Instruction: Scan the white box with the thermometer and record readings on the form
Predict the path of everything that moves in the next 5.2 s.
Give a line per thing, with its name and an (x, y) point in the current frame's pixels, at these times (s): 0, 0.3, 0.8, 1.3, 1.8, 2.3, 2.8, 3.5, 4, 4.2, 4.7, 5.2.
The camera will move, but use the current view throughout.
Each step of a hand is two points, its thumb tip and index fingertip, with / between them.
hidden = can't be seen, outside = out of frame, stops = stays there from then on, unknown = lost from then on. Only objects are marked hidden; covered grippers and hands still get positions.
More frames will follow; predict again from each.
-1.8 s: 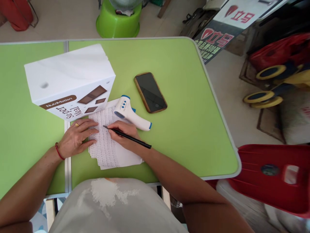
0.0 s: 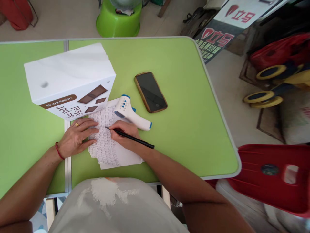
white NutriMotion box: (71, 82) (71, 82) (71, 82) (71, 82) (71, 82) (72, 90) (81, 96) (86, 97) stops
white and blue infrared thermometer: (131, 113) (131, 113) (131, 113) (131, 113) (131, 113) (125, 113) (113, 134) stops
black pen: (130, 137) (130, 137) (131, 138) (132, 139) (114, 146) (123, 164) stops
left hand: (96, 140)/(99, 132) (96, 140)/(99, 132) (96, 140)/(99, 132) (96, 140)/(100, 133) (73, 122)/(47, 112) (80, 119)/(67, 106) (80, 122)/(67, 106) (83, 125)/(72, 106) stops
right hand: (113, 130)/(110, 131) (113, 129)/(110, 130) (115, 128)/(111, 130) (116, 130)/(112, 132) (112, 135)/(102, 133) (125, 121)/(128, 109) (110, 151)/(112, 144) (106, 147)/(107, 142) stops

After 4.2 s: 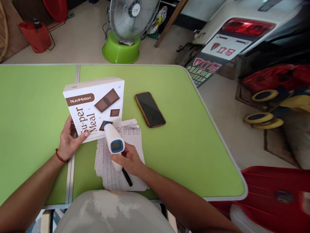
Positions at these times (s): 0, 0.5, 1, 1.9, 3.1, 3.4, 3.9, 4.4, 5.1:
white NutriMotion box: (94, 108) (94, 108) (94, 108) (82, 100) (78, 93) stops
white and blue infrared thermometer: (115, 142) (115, 142) (115, 143) (121, 129) (129, 121) stops
black pen: (125, 174) (125, 174) (125, 174) (125, 174) (115, 136) (118, 139) (120, 147) (128, 149) (127, 148)
stack of paper forms: (119, 157) (119, 157) (119, 157) (119, 157) (115, 146) stops
left hand: (89, 133)/(81, 115) (89, 132)/(80, 115) (90, 133)/(80, 115) (83, 127)/(62, 107) (101, 159)/(103, 132) (102, 158)/(104, 132) (102, 159)/(105, 134) (101, 160)/(104, 137) (101, 159)/(103, 137)
right hand: (109, 157)/(110, 151) (109, 156)/(110, 151) (110, 156)/(111, 152) (120, 139)/(121, 129) (117, 137)/(118, 131) (116, 139)/(114, 135) (115, 143)/(112, 134) (114, 142)/(110, 139) (115, 142)/(109, 141)

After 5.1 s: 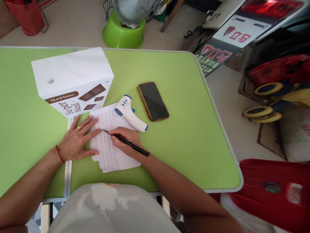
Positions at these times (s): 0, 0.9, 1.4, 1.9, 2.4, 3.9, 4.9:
black pen: (126, 142) (128, 142) (129, 144) (127, 142) (129, 141) (132, 142) (122, 148)

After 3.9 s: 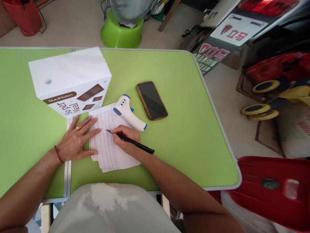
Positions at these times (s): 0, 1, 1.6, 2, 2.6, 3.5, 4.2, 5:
white NutriMotion box: (71, 82) (71, 82) (70, 85) (62, 86) (85, 103) stops
white and blue infrared thermometer: (128, 113) (128, 113) (125, 111) (129, 108) (112, 137) (108, 136) stops
black pen: (131, 141) (121, 148) (118, 131) stops
right hand: (115, 134)/(111, 135) (115, 137)/(109, 135) (126, 122)/(129, 113) (128, 122)/(136, 105) (111, 155)/(109, 147) (106, 152)/(108, 150) stops

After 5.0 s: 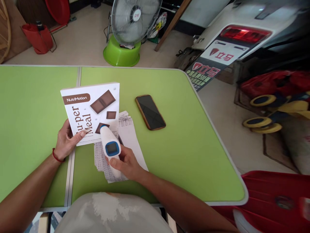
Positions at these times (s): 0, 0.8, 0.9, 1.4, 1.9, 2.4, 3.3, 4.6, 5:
white NutriMotion box: (91, 113) (91, 113) (91, 113) (76, 101) (80, 98) stops
white and blue infrared thermometer: (111, 144) (110, 145) (110, 145) (124, 127) (128, 125) (131, 128) stops
black pen: (120, 139) (120, 139) (120, 139) (120, 139) (120, 139) (124, 154) (135, 152) (128, 149) (128, 149)
left hand: (87, 132)/(81, 121) (87, 132)/(81, 121) (86, 132)/(80, 122) (79, 127)/(70, 114) (81, 124)/(74, 116) (94, 146)/(98, 142) (99, 153)/(101, 145) stops
right hand: (108, 161)/(109, 158) (107, 162)/(108, 158) (107, 162)/(107, 158) (124, 136)/(127, 125) (127, 131)/(132, 122) (118, 144)/(113, 140) (119, 142)/(116, 138) (114, 142)/(111, 141) (114, 143)/(111, 142)

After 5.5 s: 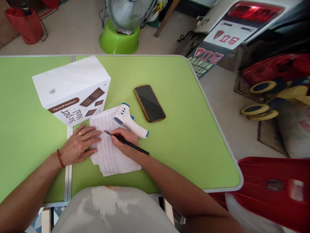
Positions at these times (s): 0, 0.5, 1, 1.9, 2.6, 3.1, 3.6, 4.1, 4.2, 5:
right hand: (112, 136)/(109, 136) (114, 137)/(110, 137) (115, 136)/(111, 136) (112, 139)/(108, 140) (113, 139)/(110, 140) (114, 138)/(110, 139) (114, 138)/(111, 139) (115, 139)/(112, 139) (115, 139)/(113, 140) (113, 136)/(108, 134)

